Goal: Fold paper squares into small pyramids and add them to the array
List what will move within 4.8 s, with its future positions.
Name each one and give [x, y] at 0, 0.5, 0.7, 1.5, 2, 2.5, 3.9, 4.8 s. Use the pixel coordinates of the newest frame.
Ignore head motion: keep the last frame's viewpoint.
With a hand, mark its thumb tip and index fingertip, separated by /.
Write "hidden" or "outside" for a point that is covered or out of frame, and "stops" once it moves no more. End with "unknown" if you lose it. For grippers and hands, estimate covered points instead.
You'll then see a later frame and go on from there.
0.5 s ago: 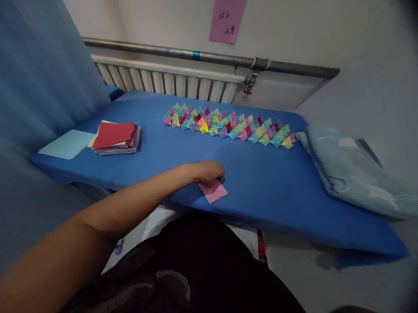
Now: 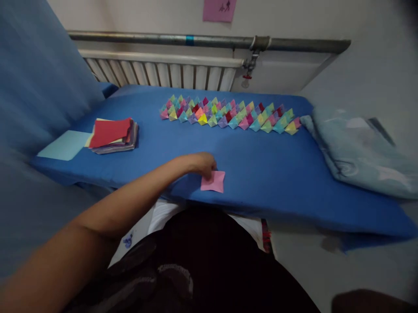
pink origami paper: [213, 181] [212, 159] [218, 159] [227, 177] [227, 178] [221, 181] [221, 185] [222, 185]
left hand: [207, 178]/[208, 177] [210, 162]/[202, 165] [219, 162]/[213, 163] [223, 170]/[214, 176] [224, 178]/[217, 178] [216, 177]/[215, 178] [216, 184]/[210, 187] [216, 184]/[209, 185]

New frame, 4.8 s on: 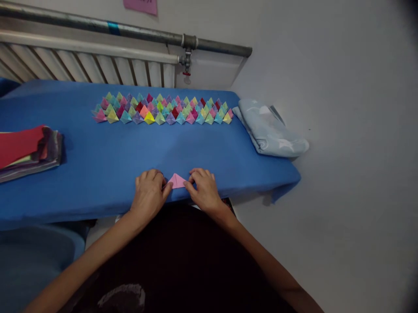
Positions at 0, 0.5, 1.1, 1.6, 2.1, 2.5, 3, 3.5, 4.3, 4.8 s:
pink origami paper: [177, 181] [178, 180] [175, 179] [173, 183] [173, 182] [175, 181] [182, 181] [182, 181] [181, 169] [182, 168]
left hand: [171, 181]/[165, 184] [171, 188]/[178, 185] [170, 192]/[178, 189] [154, 200]/[168, 190] [158, 196]/[169, 186] [168, 194]/[177, 187] [176, 188]/[178, 185] [178, 184]/[176, 182] [172, 172]/[172, 176] [177, 169]/[177, 159]
right hand: [186, 180]/[189, 185] [186, 180]/[189, 185] [176, 189]/[171, 179] [177, 190]/[172, 180] [177, 190]/[172, 180] [180, 195]/[175, 180] [196, 195]/[195, 179] [196, 196]/[194, 180] [190, 181]/[190, 175] [190, 170]/[183, 164]

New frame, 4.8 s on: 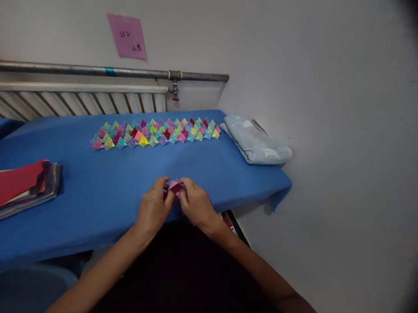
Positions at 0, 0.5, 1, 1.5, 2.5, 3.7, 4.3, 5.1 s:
pink origami paper: [175, 187] [176, 187] [172, 190] [171, 199] [166, 195] [168, 207] stops
left hand: [171, 188]/[170, 179] [170, 189]/[173, 183] [173, 191]/[167, 181] [172, 188]/[170, 189] [165, 183]/[161, 190] [170, 193]/[169, 196] [158, 201]/[167, 201] [163, 209]/[164, 206]
right hand: [183, 188]/[176, 182] [187, 186]/[178, 184] [181, 188]/[181, 188] [176, 194]/[177, 188] [166, 203]/[168, 209] [174, 196]/[171, 200] [169, 202]/[167, 202] [173, 208]/[171, 206]

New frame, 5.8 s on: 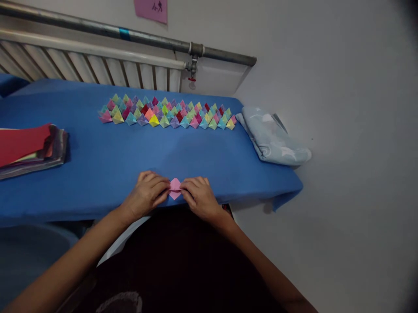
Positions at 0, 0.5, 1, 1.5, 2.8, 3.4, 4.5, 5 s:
left hand: [169, 189]/[171, 188] [170, 189]/[171, 188] [170, 188]/[171, 187] [169, 187]/[171, 187] [171, 181]/[171, 182] [169, 189]/[177, 189] [175, 182]/[180, 181] [167, 185]/[167, 186]
right hand: [181, 189]/[178, 190] [182, 188]/[180, 190] [182, 187]/[179, 191] [182, 188]/[178, 190] [182, 187]/[178, 188] [182, 187]/[178, 188] [186, 199]/[184, 189] [189, 197]/[186, 189]

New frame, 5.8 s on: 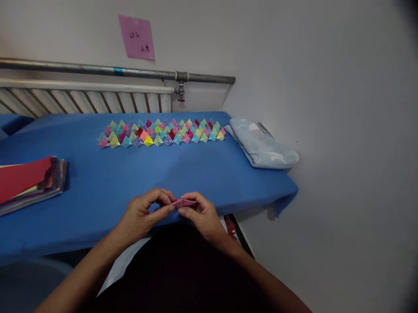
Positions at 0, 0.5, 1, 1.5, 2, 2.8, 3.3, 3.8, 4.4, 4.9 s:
pink origami paper: [183, 203] [182, 214] [179, 220] [178, 214] [178, 202] stops
left hand: [173, 204]/[170, 207] [169, 214]/[172, 213] [168, 217]/[174, 219] [171, 213]/[175, 213] [177, 198]/[178, 200] [169, 211]/[174, 210] [168, 210]/[173, 209] [170, 210]/[177, 210] [170, 209]/[177, 210] [169, 208]/[179, 204]
right hand: [179, 207]/[179, 200] [187, 215]/[179, 215] [188, 217]/[180, 216] [188, 210]/[179, 211] [181, 200]/[177, 199] [181, 211]/[177, 208] [182, 209]/[178, 207] [185, 213]/[177, 207] [184, 213]/[177, 207] [184, 209]/[179, 206]

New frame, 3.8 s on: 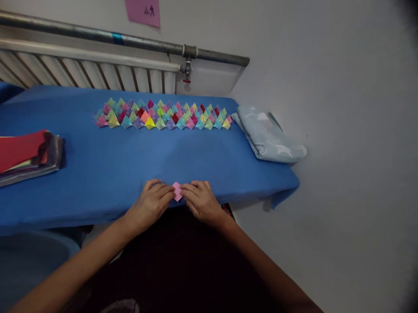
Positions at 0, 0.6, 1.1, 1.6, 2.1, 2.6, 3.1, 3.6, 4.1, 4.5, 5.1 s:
left hand: [171, 195]/[178, 195] [171, 194]/[178, 195] [170, 193]/[180, 190] [170, 194]/[179, 191] [173, 193]/[179, 190] [175, 185]/[176, 189] [176, 183]/[173, 188] [176, 182]/[171, 188] [176, 182]/[171, 188] [175, 183]/[172, 187] [175, 184]/[175, 185]
right hand: [185, 199]/[178, 193] [185, 199]/[178, 192] [185, 195]/[180, 192] [185, 194]/[182, 193] [185, 191]/[182, 192] [185, 186]/[184, 191] stops

